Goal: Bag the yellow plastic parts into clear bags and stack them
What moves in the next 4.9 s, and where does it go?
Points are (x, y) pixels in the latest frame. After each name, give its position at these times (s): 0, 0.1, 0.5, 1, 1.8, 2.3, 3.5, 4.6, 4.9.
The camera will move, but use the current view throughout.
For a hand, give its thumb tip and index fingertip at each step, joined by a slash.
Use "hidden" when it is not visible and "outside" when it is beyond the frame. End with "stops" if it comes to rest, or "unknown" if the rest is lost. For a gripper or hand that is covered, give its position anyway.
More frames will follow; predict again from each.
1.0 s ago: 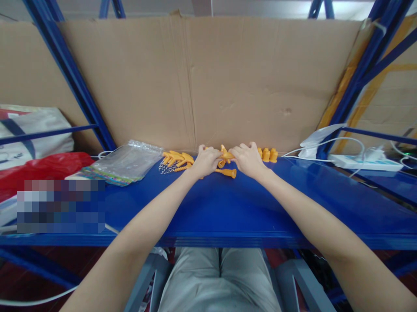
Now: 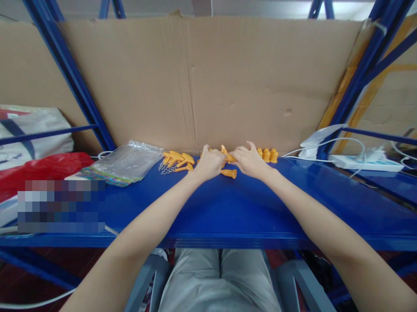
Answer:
yellow T-handle corkscrew: (229, 157) (229, 157) (228, 157) (227, 156) (227, 157) (227, 158) (219, 150) (189, 148) (189, 150)
yellow corkscrew sheath: hidden hidden hidden hidden hidden hidden (257, 152) (247, 159) (247, 159)
left hand: (222, 160)/(223, 164) (222, 160)/(225, 162) (222, 156)/(226, 159) (226, 157)/(225, 162) (225, 160)/(227, 162) (232, 162)/(230, 163) (222, 151)/(220, 153) (190, 152)/(191, 150) (192, 151)/(193, 153)
right hand: (232, 161)/(229, 157) (232, 161)/(228, 157) (235, 154)/(227, 150) (235, 156)/(227, 152) (236, 157)/(231, 155) (237, 154)/(230, 154) (253, 152)/(254, 150) (246, 163)/(249, 164) (247, 163)/(248, 163)

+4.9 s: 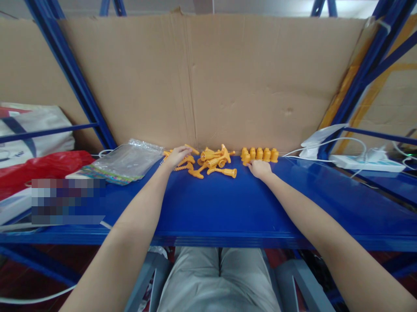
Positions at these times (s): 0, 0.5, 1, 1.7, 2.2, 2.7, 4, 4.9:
yellow T-handle corkscrew: (189, 149) (189, 153) (189, 156) (186, 156) (186, 156) (186, 155) (182, 155) (182, 155)
yellow T-handle corkscrew: (213, 169) (213, 169) (213, 169) (213, 169) (213, 169) (213, 169) (224, 158) (222, 163)
yellow corkscrew sheath: (229, 172) (229, 172) (229, 172) (229, 172) (229, 172) (229, 172) (231, 158) (233, 156)
left hand: (192, 150)/(193, 152) (193, 156)/(193, 159) (190, 166)/(188, 162) (185, 163)/(183, 161) (189, 166)/(185, 163) (187, 164)/(185, 163) (223, 158)/(225, 158) (232, 157)/(228, 164)
right hand: (247, 163)/(247, 163) (248, 164)/(249, 164) (249, 164)/(250, 165) (249, 164)/(250, 165) (249, 164)/(251, 165) (250, 164)/(251, 165) (231, 161)/(227, 152) (236, 154)/(230, 156)

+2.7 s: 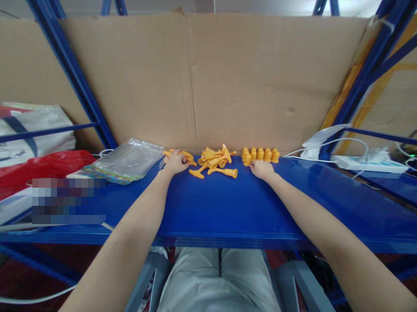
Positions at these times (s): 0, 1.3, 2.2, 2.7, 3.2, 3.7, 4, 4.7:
yellow T-handle corkscrew: (214, 169) (225, 158) (223, 163) (221, 164) (221, 163) (205, 145) (195, 142) (189, 148)
yellow corkscrew sheath: (231, 172) (232, 158) (234, 156) (234, 156) (234, 155) (263, 163) (257, 161) (254, 160)
left hand: (188, 164)/(185, 163) (224, 158)/(226, 158) (233, 157)/(229, 164) (229, 161)/(226, 161) (231, 160)/(228, 160) (211, 143)/(208, 146) (200, 141)/(199, 140) (191, 158)/(193, 151)
right hand: (251, 165)/(252, 165) (232, 161)/(228, 152) (237, 154)/(231, 156) (232, 162)/(226, 157) (239, 154)/(234, 155) (259, 158)/(262, 160) (256, 161)/(256, 160) (256, 165)/(255, 164)

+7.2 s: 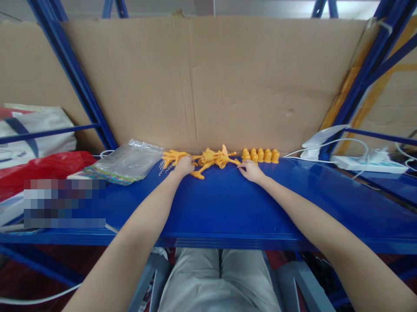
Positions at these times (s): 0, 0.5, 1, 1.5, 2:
yellow corkscrew with sheath: (230, 161) (232, 167) (234, 169) (238, 171) (238, 174)
left hand: (192, 165)/(195, 164) (190, 163)/(192, 165) (191, 161)/(192, 163) (180, 156)/(179, 158) (184, 158)/(183, 159)
right hand: (240, 167)/(236, 168) (243, 166)/(242, 167) (244, 166)/(240, 166) (246, 164)/(241, 161) (230, 172)/(237, 171)

